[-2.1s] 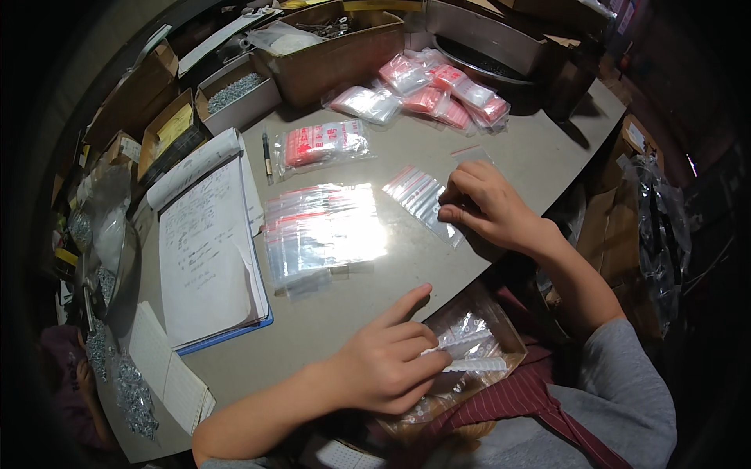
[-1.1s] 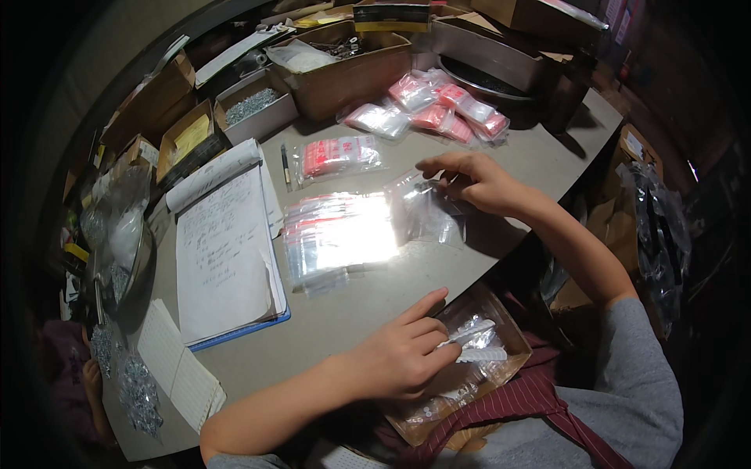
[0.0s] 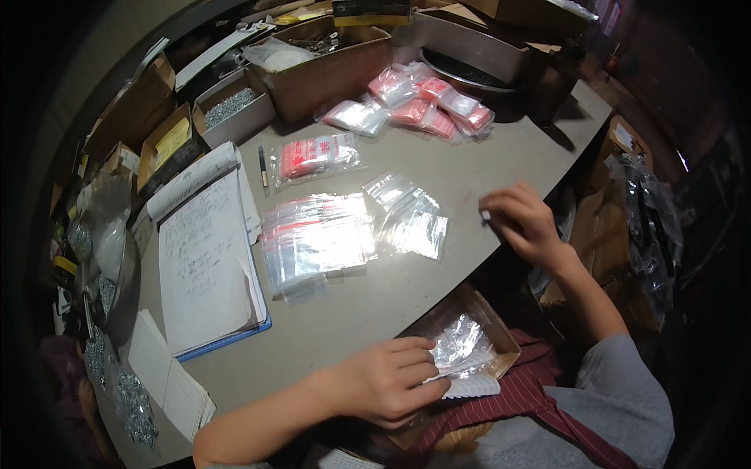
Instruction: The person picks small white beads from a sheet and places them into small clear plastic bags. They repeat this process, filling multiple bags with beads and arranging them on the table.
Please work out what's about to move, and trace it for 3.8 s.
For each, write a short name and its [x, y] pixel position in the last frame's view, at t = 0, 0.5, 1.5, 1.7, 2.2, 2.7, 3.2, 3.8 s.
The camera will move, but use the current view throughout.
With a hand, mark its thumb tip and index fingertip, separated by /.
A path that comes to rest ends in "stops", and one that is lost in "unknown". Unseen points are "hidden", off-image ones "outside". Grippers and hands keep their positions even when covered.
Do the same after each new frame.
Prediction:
folded white sheet of small dots: [467, 378] [470, 374] [465, 354] [447, 356] [449, 353] [437, 329] [431, 339] [446, 341]
small clear zip bag: [406, 227] [410, 232] [414, 290] [352, 292] stops
small clear zip bag: [424, 234] [417, 234] [400, 246] stops
left hand: [423, 394]/[442, 382] [423, 387]/[444, 374] [430, 370]/[446, 356] [438, 347]/[443, 332] [420, 332]/[422, 319] [414, 347]/[433, 327] [416, 343]/[430, 326] [420, 342]/[429, 327]
right hand: [496, 224]/[488, 211] [454, 261]/[444, 239] [435, 275]/[464, 268] [465, 304]/[462, 290] [489, 306]/[475, 286] [469, 316]/[447, 298] [459, 316]/[438, 301] [467, 284]/[451, 272]

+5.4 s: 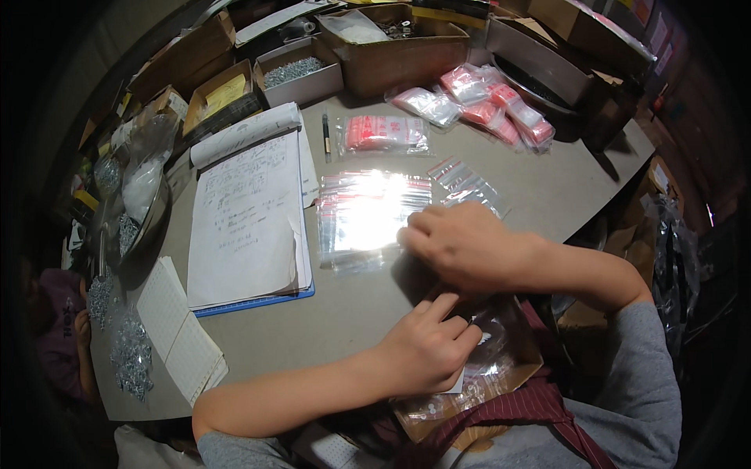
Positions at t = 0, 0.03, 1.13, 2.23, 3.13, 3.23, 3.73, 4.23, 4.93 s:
folded white sheet of small dots: [458, 375] [459, 376] [465, 365] [478, 343] [479, 334] [480, 334] [479, 332] [473, 340] [484, 334]
small clear zip bag: hidden hidden [419, 269] [424, 268] [438, 258] stops
left hand: [456, 355]/[460, 342] [457, 355]/[460, 342] [456, 346]/[475, 326] [452, 341]/[477, 326] [458, 324]/[470, 309] [456, 324]/[470, 309] [456, 323]/[468, 308] [462, 321]/[465, 307] [458, 337]/[471, 325]
right hand: [426, 254]/[420, 239] [427, 246]/[423, 231] [501, 290]/[471, 263] [488, 277]/[480, 259] [536, 306]/[532, 293] [528, 306]/[524, 292] [524, 320]/[528, 301] [505, 318]/[501, 301] [501, 247]/[498, 233]

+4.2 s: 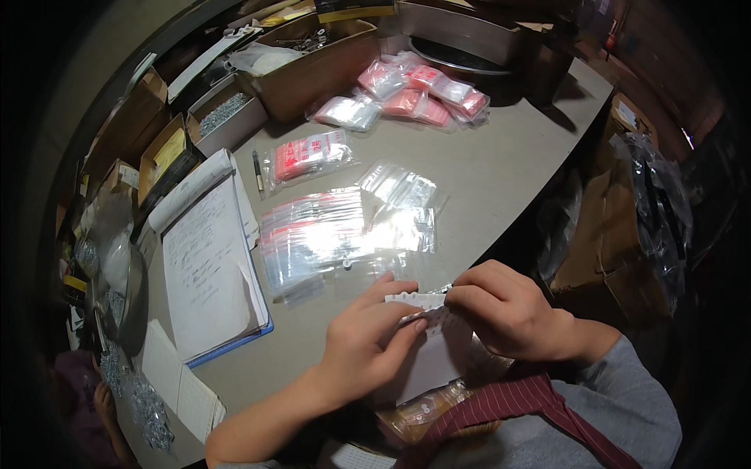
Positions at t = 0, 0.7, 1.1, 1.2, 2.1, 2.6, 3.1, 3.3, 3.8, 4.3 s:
folded white sheet of small dots: [434, 342] [446, 334] [450, 331] [448, 330] [451, 337] [462, 361] [474, 387] [472, 389] [452, 350] [433, 347]
small clear zip bag: [375, 269] [383, 271] [397, 273] [396, 272] [385, 272] [416, 294] [451, 318] [453, 331] hidden hidden
small clear zip bag: [405, 230] [405, 230] [405, 230] [405, 230] hidden hidden [404, 256] [412, 262] hidden hidden
left hand: [418, 326]/[418, 312] [421, 342]/[429, 328] [427, 347]/[438, 331] [426, 347]/[438, 332] [428, 353]/[428, 341] [433, 357]/[433, 346] [436, 396]/[451, 383] [430, 398]/[447, 388] [426, 345]/[428, 329] [426, 343]/[432, 331]
right hand: [467, 312]/[454, 298] [443, 242]/[439, 226] [424, 213]/[429, 199] [430, 229]/[431, 214] [399, 255]/[389, 233] [380, 272]/[359, 263] [430, 279]/[408, 231] [453, 303]/[425, 273] [483, 286]/[469, 281] [439, 311]/[423, 289]

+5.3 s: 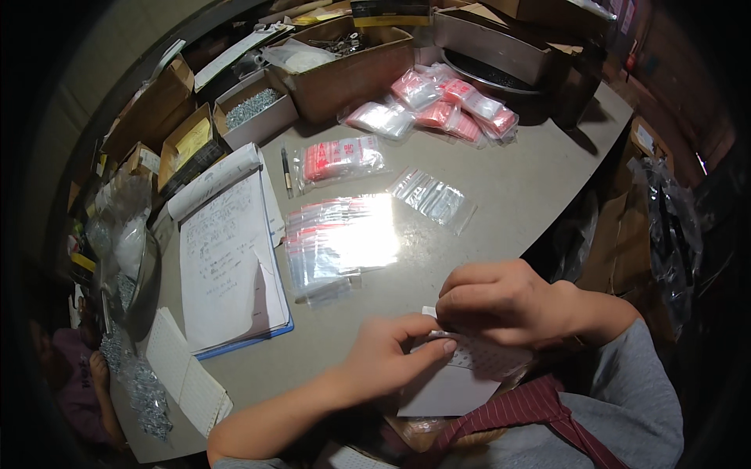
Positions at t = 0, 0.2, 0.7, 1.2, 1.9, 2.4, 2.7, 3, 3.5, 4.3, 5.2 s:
folded white sheet of small dots: [458, 366] [463, 358] [465, 354] [470, 350] [473, 352] [465, 360] [469, 363] [469, 368] [472, 366] stops
small clear zip bag: [446, 205] [446, 205] [441, 207] [436, 209] [427, 266] [433, 268] [432, 253] [447, 226] [452, 198] [454, 184] [487, 187]
small clear zip bag: [427, 196] [427, 196] [427, 196] [418, 204] [419, 260] [423, 262] [429, 264] [447, 198] stops
small clear zip bag: [411, 188] [411, 188] [411, 188] [405, 199] [412, 256] [419, 272] [431, 284] [442, 284] [426, 276] [425, 274] [429, 270]
left hand: [448, 347]/[447, 338] [446, 344]/[447, 334] [453, 347]/[453, 331] [454, 346]/[453, 330] [444, 375]/[454, 366] [433, 385]/[431, 377] [439, 379]/[436, 374] [435, 381]/[432, 375] [440, 375]/[442, 367] stops
right hand: [464, 332]/[449, 317] [453, 258]/[444, 243] [442, 204]/[441, 192] [450, 223]/[444, 196] [459, 288]/[427, 251] [484, 238]/[447, 234] [474, 243]/[436, 240] [497, 213]/[459, 211] [477, 207]/[458, 190] [462, 199]/[437, 184] [432, 258]/[423, 235]

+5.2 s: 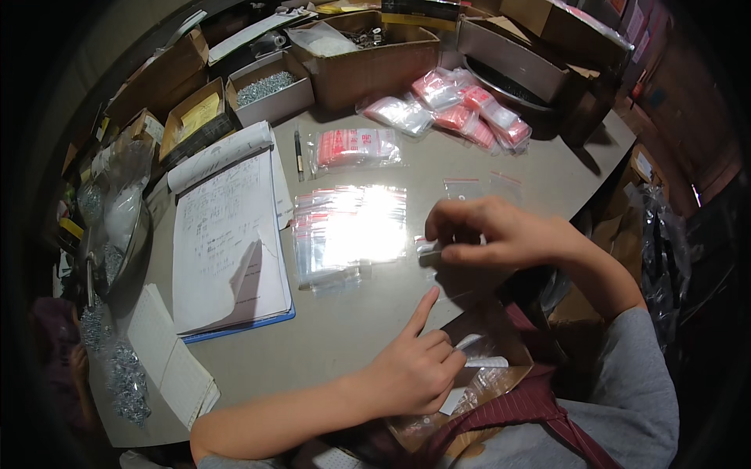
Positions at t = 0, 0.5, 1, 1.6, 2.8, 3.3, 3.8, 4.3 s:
folded white sheet of small dots: [474, 363] [471, 367] [479, 365] [488, 362] [504, 340] [491, 310] [494, 315] [477, 306]
small clear zip bag: [506, 188] [506, 188] [506, 212] [504, 247] [487, 252] [485, 225] stops
left hand: [443, 373]/[443, 368] [441, 375]/[443, 366] [440, 380]/[453, 368] [443, 384]/[465, 365] [477, 352]/[477, 341] [449, 319]/[464, 309] [450, 318]/[456, 308] [447, 308]/[450, 294]
right hand: [448, 256]/[439, 232] [440, 267]/[444, 251] [514, 247]/[503, 230] [507, 286]/[510, 273] [503, 271]/[492, 244] [522, 257]/[515, 235] [527, 275]/[524, 264] [425, 214]/[418, 202]

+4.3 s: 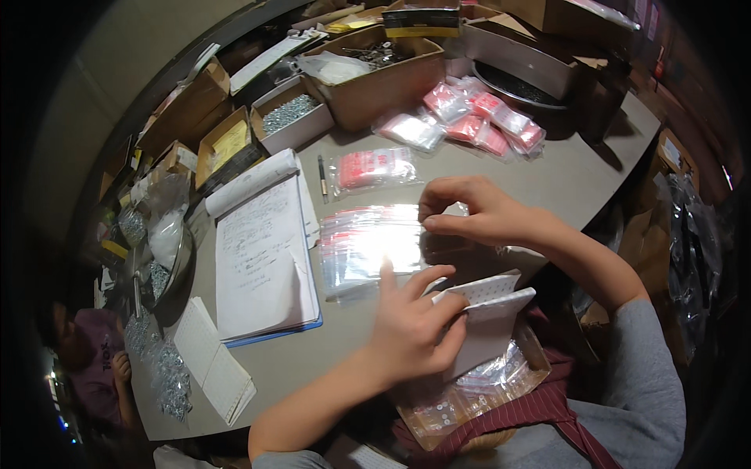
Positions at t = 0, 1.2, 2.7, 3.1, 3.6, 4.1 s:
folded white sheet of small dots: [486, 314] [480, 323] [503, 316] [504, 317] [485, 312] [482, 327]
small clear zip bag: hidden [436, 206] [482, 201] stops
bunch of clear zip bags: [406, 240] [387, 236] [405, 225] [416, 210] [423, 213] [423, 213]
left hand: [458, 317]/[460, 304] [454, 305]/[450, 294] [464, 331]/[477, 319] [461, 330]/[477, 316] [455, 309]/[453, 295] [464, 309]/[460, 307]
right hand: [436, 230]/[430, 218] [448, 212]/[456, 191] [418, 200]/[395, 184] [424, 188]/[391, 161] [532, 239]/[517, 207] [516, 302]/[501, 274]

